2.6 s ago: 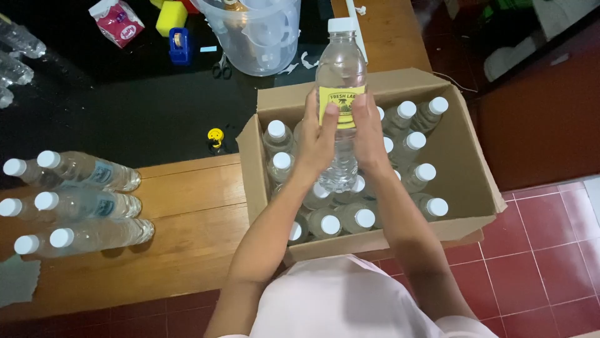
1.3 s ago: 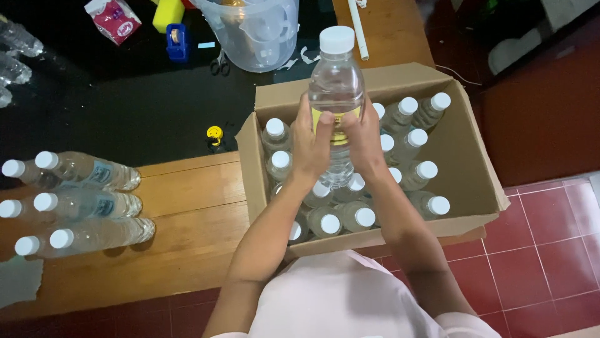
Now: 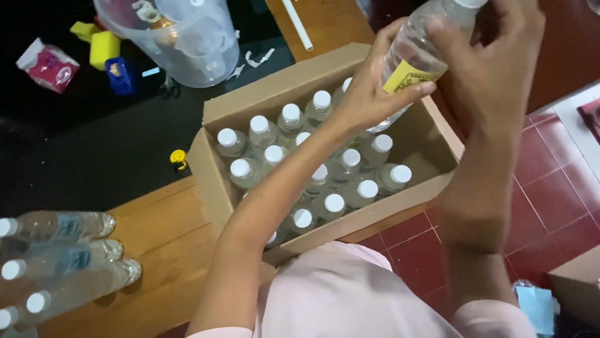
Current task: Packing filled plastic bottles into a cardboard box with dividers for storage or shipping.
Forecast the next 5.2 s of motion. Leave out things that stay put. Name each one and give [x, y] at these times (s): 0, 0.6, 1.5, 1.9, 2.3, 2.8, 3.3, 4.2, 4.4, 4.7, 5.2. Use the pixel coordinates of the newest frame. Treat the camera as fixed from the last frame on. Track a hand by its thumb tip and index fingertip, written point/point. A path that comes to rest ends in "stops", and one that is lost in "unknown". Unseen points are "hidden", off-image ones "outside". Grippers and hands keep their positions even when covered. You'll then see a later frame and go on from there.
clear bottle with yellow label: [417, 61] [407, 93] [378, 116] [366, 126] stops
clear bottle with blue label: [86, 285] [86, 285] [86, 285] [86, 285] [86, 285] [86, 285] [85, 285] [97, 253] [107, 242] [172, 215] [284, 140]
left hand: [429, 86]/[408, 22] [398, 104]/[405, 56] [381, 112]/[383, 111] [299, 156]/[304, 140] [189, 231]/[188, 222] [106, 303]/[93, 300] [96, 290]/[51, 316] [111, 253]/[38, 277] [103, 269]/[23, 251] [131, 264]/[105, 192] [295, 194]/[230, 126]
right hand: [434, 17]/[454, 15] [418, 80]/[430, 63] [399, 107]/[398, 88] [315, 141]/[318, 134] [204, 215]/[201, 206] [86, 287]/[91, 277] [25, 336]/[15, 311] outside/[11, 269] outside [56, 213]/[76, 200] [243, 77]/[298, 95]

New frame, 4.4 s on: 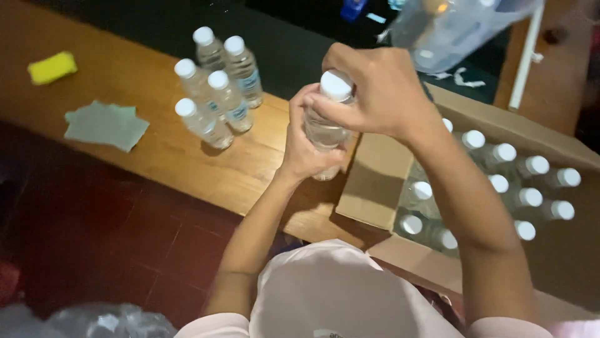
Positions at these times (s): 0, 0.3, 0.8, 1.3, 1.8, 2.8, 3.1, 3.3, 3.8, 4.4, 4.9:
clear bottle with blue label: [328, 127] [407, 154] [557, 181] [584, 254] [581, 266] outside outside outside outside outside outside
left hand: [345, 150]/[317, 90] [426, 175]/[435, 105] [580, 236]/[594, 145] outside outside outside outside outside outside outside outside
right hand: [306, 97]/[335, 79] [437, 98]/[457, 101] outside outside outside outside outside outside outside outside outside

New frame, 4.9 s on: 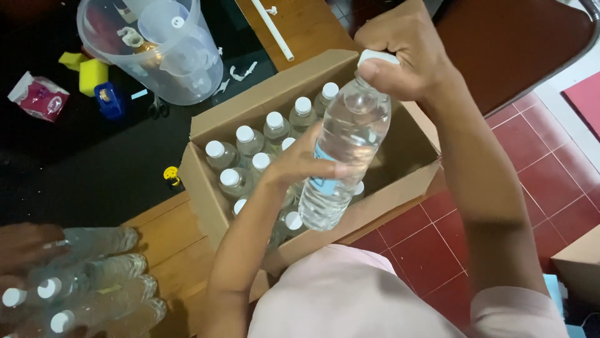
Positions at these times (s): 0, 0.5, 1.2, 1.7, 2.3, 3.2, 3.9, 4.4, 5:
clear bottle with blue label: [346, 148] [329, 123] [269, 160] [232, 126] [239, 111] [242, 112] [251, 113] [254, 114] [263, 117]
left hand: [346, 170]/[361, 124] [351, 141]/[323, 95] [289, 173]/[280, 126] [221, 112]/[211, 98] [231, 113]/[209, 89] [227, 118]/[209, 89] [242, 118]/[219, 90] [247, 126]/[221, 89] [238, 126]/[228, 92]
right hand: [357, 67]/[401, 58] [333, 52]/[377, 71] [249, 89]/[290, 81] [245, 95]/[229, 85] [234, 108]/[230, 91] [243, 107]/[237, 93] [253, 108]/[247, 95] [246, 129]/[252, 96] [278, 115]/[267, 93]

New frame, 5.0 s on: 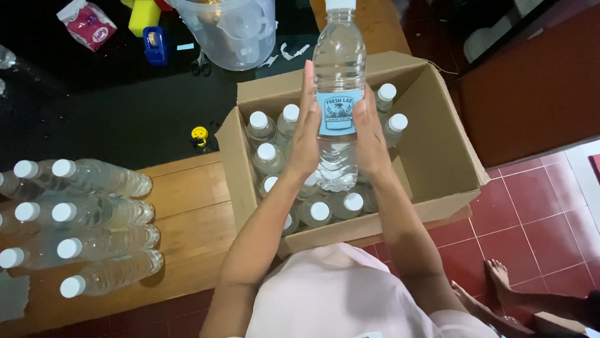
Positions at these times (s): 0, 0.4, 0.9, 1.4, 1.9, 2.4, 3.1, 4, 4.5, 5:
clear bottle with blue label: [338, 99] [340, 98] [383, 96] [456, 130] [406, 156] [405, 159] hidden hidden hidden hidden
clear bottle with blue label: [42, 253] [42, 253] [42, 253] hidden hidden hidden hidden outside outside outside
left hand: [314, 101]/[307, 65] [335, 108]/[321, 72] [383, 114]/[365, 65] [454, 155]/[457, 102] [393, 144]/[429, 125] [397, 160]/[403, 160] [189, 210]/[197, 200] [15, 286]/outside [34, 268]/outside outside
right hand: [360, 101]/[346, 76] [343, 108]/[357, 77] [422, 93]/[396, 65] [480, 99]/[500, 88] [412, 148]/[423, 137] [407, 157]/[409, 139] [225, 200]/[224, 183] outside [2, 278]/outside outside

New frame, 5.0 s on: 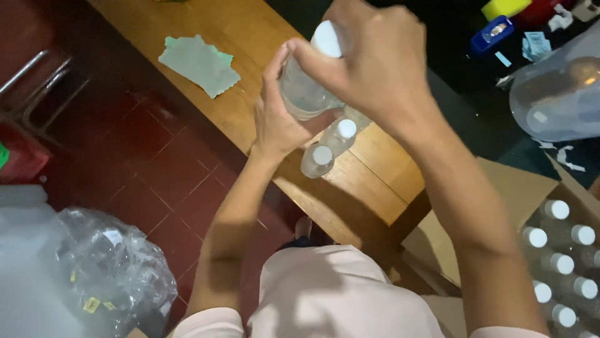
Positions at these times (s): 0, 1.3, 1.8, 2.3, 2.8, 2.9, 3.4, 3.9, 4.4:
clear bottle with blue label: [310, 80] outside outside outside outside outside outside outside outside
left hand: [339, 113]/[281, 49] outside outside outside outside outside outside outside outside
right hand: [297, 38]/[331, 34] outside outside outside outside outside outside outside outside

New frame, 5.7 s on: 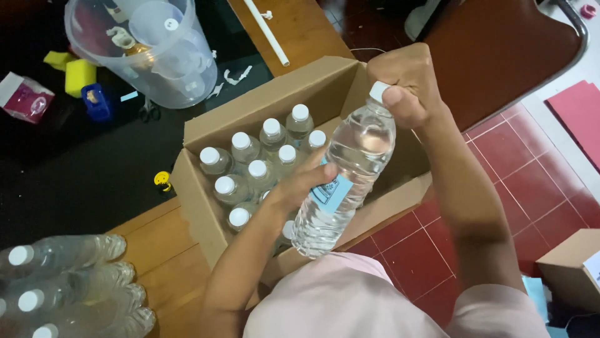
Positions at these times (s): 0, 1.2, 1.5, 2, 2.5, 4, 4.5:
clear bottle with blue label: [343, 177] [307, 164] [297, 152] [289, 183] [245, 120] [255, 122] [250, 123]
left hand: [336, 168]/[353, 139] [309, 162]/[314, 133] [317, 158]/[282, 115] [274, 181]/[310, 147] [256, 108]/[217, 85] [249, 127]/[218, 97] [222, 129]/[217, 96]
right hand: [385, 90]/[403, 95] [306, 76]/[338, 88] [298, 72]/[315, 76] [274, 90]/[278, 99] [265, 92]/[240, 94] [261, 109]/[251, 87] [270, 114]/[256, 98]

